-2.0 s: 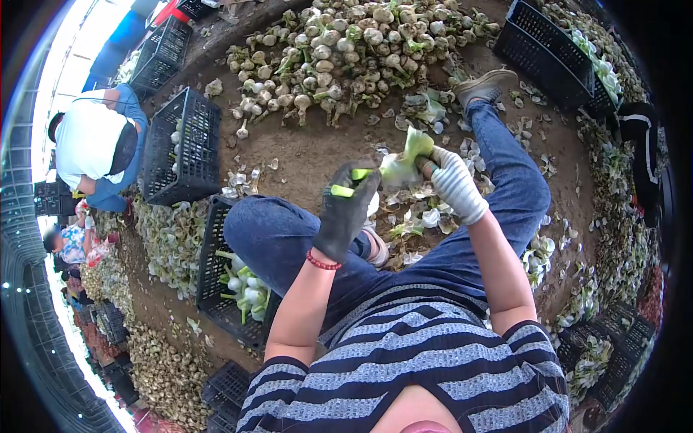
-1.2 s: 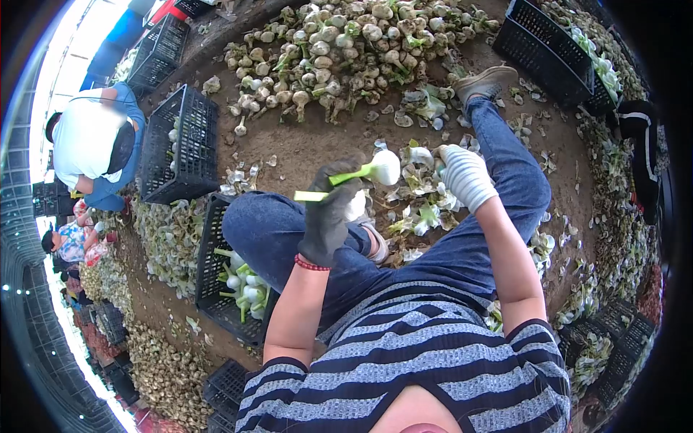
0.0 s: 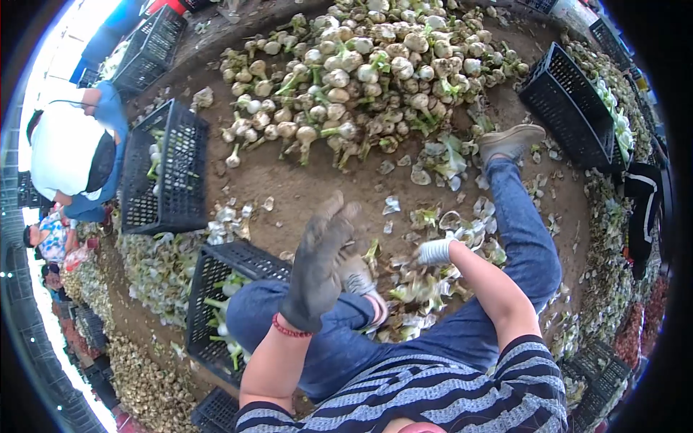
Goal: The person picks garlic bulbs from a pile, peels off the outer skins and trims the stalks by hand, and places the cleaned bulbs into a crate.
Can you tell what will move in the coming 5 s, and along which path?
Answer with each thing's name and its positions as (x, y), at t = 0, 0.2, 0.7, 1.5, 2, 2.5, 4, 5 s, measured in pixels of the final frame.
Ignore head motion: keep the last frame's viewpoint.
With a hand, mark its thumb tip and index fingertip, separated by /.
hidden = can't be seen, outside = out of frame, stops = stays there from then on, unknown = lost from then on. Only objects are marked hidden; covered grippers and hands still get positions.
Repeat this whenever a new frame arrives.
garlic bulb with green stalk: hidden hidden (409, 125) (450, 328) (458, 330) (453, 300) (432, 311) (122, 202)
left hand: (331, 220)/(342, 201) (368, 205)/(372, 189) (362, 195)/(365, 181) (458, 332)/(445, 312) (471, 340)/(471, 330) (447, 300)/(454, 277) (406, 324)/(393, 323) (209, 217)/(217, 197)
right hand: (416, 259)/(416, 257) (413, 136)/(421, 129) (414, 119)/(420, 120) (478, 336)/(465, 293) (469, 323)/(467, 294) (477, 305)/(465, 298) (471, 271)/(476, 264) (406, 238)/(407, 223)

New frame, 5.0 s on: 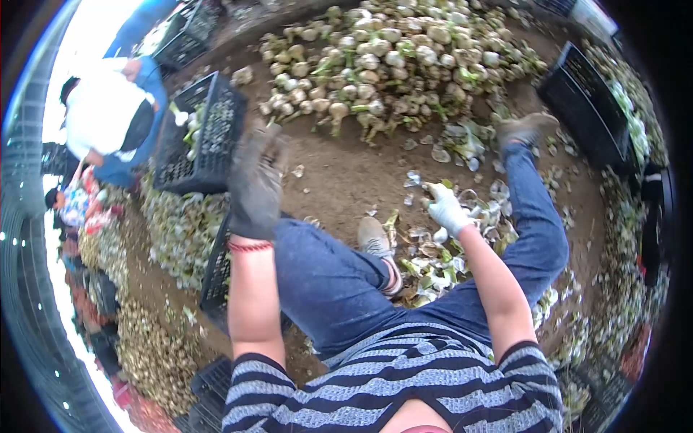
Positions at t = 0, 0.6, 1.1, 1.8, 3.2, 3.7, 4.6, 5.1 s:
large garlic bulb with stalk: hidden (453, 92) (466, 107) (420, 210) (422, 209) (439, 214) (425, 219) (238, 325)
small green-handled knife: hidden hidden hidden hidden hidden (462, 237) (446, 199) hidden
left hand: (255, 138)/(264, 126) (396, 134)/(398, 129) (408, 144)/(398, 125) (434, 235)/(410, 189) (393, 181)/(409, 181) (443, 238)/(445, 215) (389, 238)/(375, 236) (222, 291)/(200, 261)
right hand: (424, 203)/(426, 190) (450, 86)/(470, 94) (480, 99)/(463, 103) (449, 203)/(433, 191) (495, 259)/(486, 245) (464, 227)/(468, 202) (445, 201)/(444, 187) (471, 223)/(452, 221)

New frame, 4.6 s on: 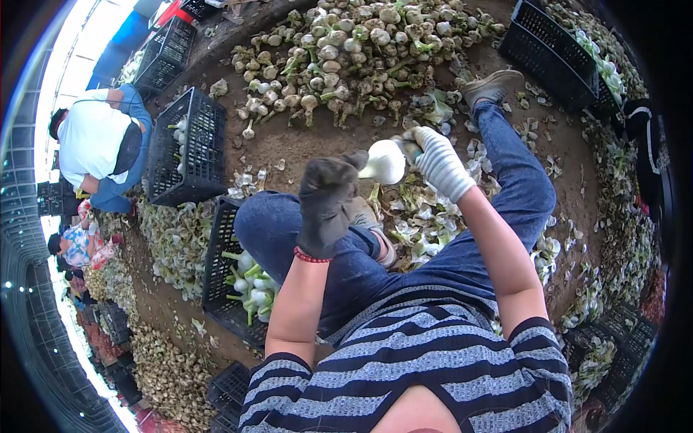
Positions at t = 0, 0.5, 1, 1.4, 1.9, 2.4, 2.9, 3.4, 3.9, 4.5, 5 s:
large garlic bulb with stalk: (384, 162) (220, 283) (256, 291) hidden hidden hidden hidden hidden hidden hidden hidden
left hand: (349, 179)/(334, 177) (200, 240)/(181, 217) (471, 190)/(471, 172) (477, 183)/(477, 177) (500, 202)/(504, 194) (508, 162)/(505, 154) (428, 166)/(429, 155) (417, 145)/(417, 133) (429, 163)/(431, 157) (488, 224)/(494, 206) (506, 255)/(517, 242)
right hand: (408, 151)/(406, 139) (433, 160)/(418, 167) (493, 158)/(441, 165) (488, 175)/(446, 161) (498, 185)/(451, 181) (524, 198)/(519, 176) (556, 163)/(529, 148) (434, 133)/(395, 140) (437, 153)/(396, 163) (502, 210)/(436, 193) (545, 269)/(478, 230)

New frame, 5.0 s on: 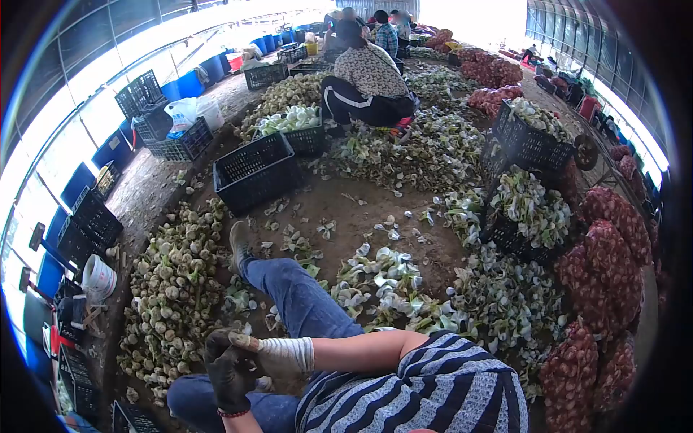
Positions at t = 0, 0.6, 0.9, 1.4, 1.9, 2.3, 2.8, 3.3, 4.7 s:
small garlic bulb with thin stalk: hidden hidden hidden hidden (217, 324) (209, 348) (207, 367) (214, 370) (214, 369)
left hand: (235, 348)/(232, 338) (203, 362)/(203, 348) (214, 373)/(219, 372) (203, 362)/(220, 353) (204, 367)/(211, 359) (208, 361)/(198, 359) (217, 367)/(196, 365) (223, 371)/(202, 370) (224, 368)/(210, 365)
right hand: (235, 334)/(217, 355) (252, 311)/(234, 320) (215, 345)/(208, 354) (207, 350)/(206, 351) (217, 327)/(215, 317) (205, 339)/(207, 347) (200, 357)/(208, 357) (212, 364)/(218, 363) (208, 361)/(209, 361)

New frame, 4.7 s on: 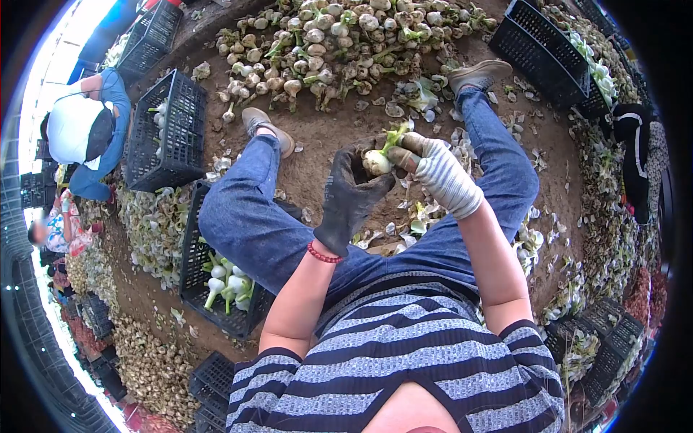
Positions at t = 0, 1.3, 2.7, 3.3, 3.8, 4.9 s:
small garlic bulb with thin stalk: (377, 161) (352, 149) (360, 153) (365, 154) (375, 153) (376, 145)
left hand: (389, 175)/(372, 148) (362, 160)/(341, 137) (353, 157)/(361, 142) (354, 154)/(363, 140) (362, 152)/(374, 139) (376, 168)/(371, 156)
right hand: (390, 152)/(382, 147) (396, 159)/(397, 145) (389, 157)/(377, 149) (398, 167)/(400, 151) (392, 150)/(385, 145) (388, 155)/(392, 141)

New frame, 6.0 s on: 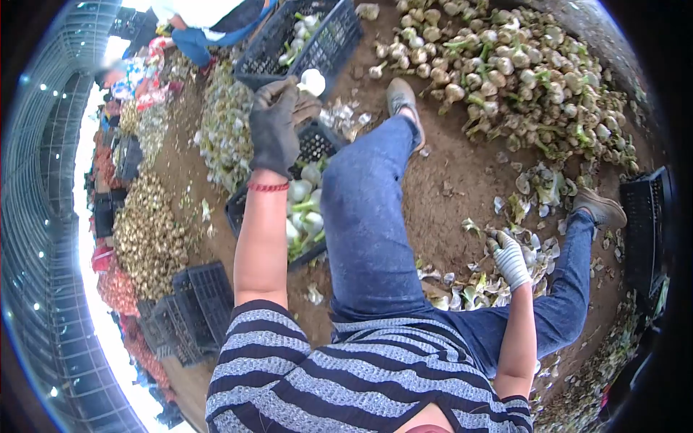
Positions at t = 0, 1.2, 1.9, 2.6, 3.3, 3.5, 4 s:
garlic bulb with green stalk: hidden (555, 160) (528, 173) (483, 228) (494, 259) (494, 259) (494, 253)
left hand: (293, 89)/(297, 84) (502, 175)/(501, 161) (519, 191)/(518, 160) (484, 245)/(487, 223) (495, 271)/(503, 240) (497, 275)/(502, 241) (492, 244)/(502, 248)
right hand: (491, 243)/(491, 234) (553, 157)/(564, 152) (561, 184)/(554, 177) (570, 251)/(563, 243) (516, 256)/(503, 243) (512, 262)/(503, 252) (516, 272)/(508, 259)

